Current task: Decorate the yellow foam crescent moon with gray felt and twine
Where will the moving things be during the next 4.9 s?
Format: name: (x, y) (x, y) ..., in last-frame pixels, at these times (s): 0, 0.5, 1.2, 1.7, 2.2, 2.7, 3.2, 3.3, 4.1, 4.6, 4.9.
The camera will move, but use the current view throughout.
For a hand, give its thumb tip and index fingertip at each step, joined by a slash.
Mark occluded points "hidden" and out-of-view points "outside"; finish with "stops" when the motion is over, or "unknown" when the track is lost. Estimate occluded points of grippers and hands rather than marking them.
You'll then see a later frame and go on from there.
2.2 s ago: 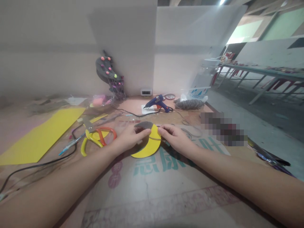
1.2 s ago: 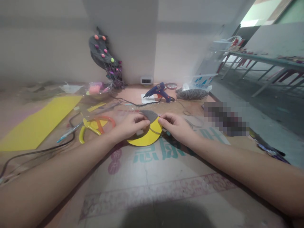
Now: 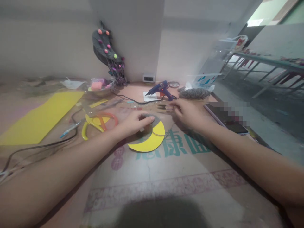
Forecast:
small metal thread snips: (168, 105) (171, 110) (162, 125) (162, 125) stops
right hand: (174, 108)/(169, 106) (174, 110)/(168, 111) (163, 128)/(162, 123) (163, 127)/(163, 124) (163, 127)/(163, 124) (163, 127)/(163, 123) (163, 129)/(163, 124) (163, 129)/(163, 124) (163, 128)/(163, 123) (162, 129)/(161, 125) (162, 130)/(161, 125)

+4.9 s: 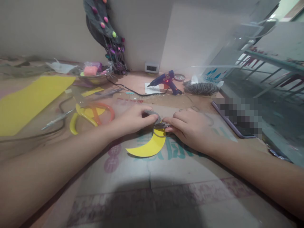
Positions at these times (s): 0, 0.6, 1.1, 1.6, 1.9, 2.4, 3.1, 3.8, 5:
yellow foam crescent wrapped with gray twine: (157, 140) (158, 140) (159, 140) (160, 137) (162, 135) (159, 138) stops
small metal thread snips: (164, 125) (164, 126) (164, 125) (171, 122) (176, 121) (171, 119) (165, 123) (165, 124) (163, 125)
right hand: (166, 128)/(164, 122) (167, 128)/(165, 122) (167, 128)/(166, 122) (168, 127)/(168, 119) (175, 123)/(170, 124) (170, 125)/(168, 116) (167, 124)/(164, 119) (167, 124)/(164, 121) (166, 126)/(164, 121)

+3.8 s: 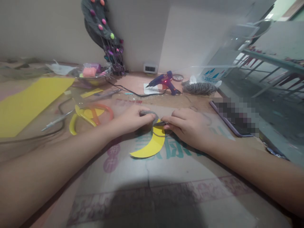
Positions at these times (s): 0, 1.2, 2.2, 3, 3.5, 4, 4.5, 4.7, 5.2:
yellow foam crescent wrapped with gray twine: (158, 139) (158, 139) (158, 140) (159, 140) (158, 139) (158, 139) (159, 139) (160, 139) (162, 134)
small metal thread snips: (163, 124) (162, 125) (163, 124) (163, 123) (162, 124) (162, 124) (163, 123) (165, 122) (171, 120)
right hand: (165, 124)/(162, 121) (164, 126)/(162, 121) (166, 126)/(162, 121) (166, 126)/(162, 120) (165, 126)/(162, 121) (164, 125)/(162, 121) (167, 126)/(163, 120) (167, 125)/(163, 119) (166, 126)/(167, 115)

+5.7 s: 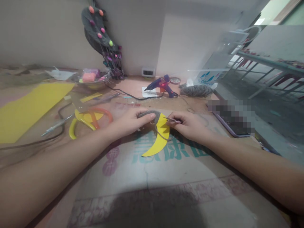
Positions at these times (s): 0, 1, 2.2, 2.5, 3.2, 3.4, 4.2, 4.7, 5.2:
yellow foam crescent wrapped with gray twine: (162, 133) (158, 138) (158, 138) (157, 139) (158, 139) (159, 138) (160, 132) stops
small metal thread snips: (173, 120) (163, 123) (161, 124) (161, 125) (164, 122) (167, 123) (174, 122) stops
left hand: (156, 116)/(150, 124) (151, 118)/(146, 124) (151, 119)/(147, 126) (150, 119)/(146, 126) (152, 119)/(148, 125) (153, 118)/(148, 125) (156, 121)/(151, 129) (153, 122)/(152, 129) (156, 123)/(152, 129)
right hand: (168, 123)/(168, 126) (165, 126)/(162, 122) (164, 126)/(161, 122) (164, 125)/(161, 123) (165, 125)/(163, 120) (165, 127)/(164, 119) (162, 124)/(167, 129) stops

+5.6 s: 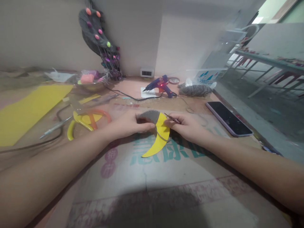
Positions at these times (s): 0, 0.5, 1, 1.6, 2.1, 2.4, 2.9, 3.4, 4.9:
small metal thread snips: (173, 118) (174, 114) (176, 113) (172, 123) (178, 104) (167, 120) (167, 117) (166, 119) (165, 120)
left hand: (155, 126)/(157, 125) (150, 119)/(158, 106) (156, 118)/(153, 121) (158, 122)/(154, 125) (156, 119)/(152, 123) (155, 117)/(153, 121) (154, 116)/(150, 119) (153, 117)/(148, 119) (155, 118)/(150, 120)
right hand: (163, 122)/(166, 129) (163, 120)/(166, 127) (167, 118)/(165, 126) (162, 127)/(164, 130) (179, 109)/(173, 104) (169, 124)/(164, 119) (169, 121)/(165, 114) (168, 123)/(164, 117) (168, 123)/(166, 120)

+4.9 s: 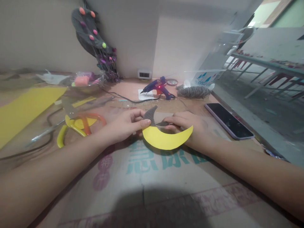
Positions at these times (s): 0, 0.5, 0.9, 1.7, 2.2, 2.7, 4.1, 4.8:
yellow foam crescent wrapped with gray twine: (160, 139) (159, 139) (159, 140) (159, 138) (160, 141) (160, 141) (160, 147) (157, 144)
left hand: (152, 122)/(147, 124) (153, 122)/(148, 124) (153, 123)/(149, 124) (152, 122)/(149, 124) (153, 122)/(150, 123) (153, 122)/(149, 124) (153, 124)/(149, 125) (154, 123)/(156, 120)

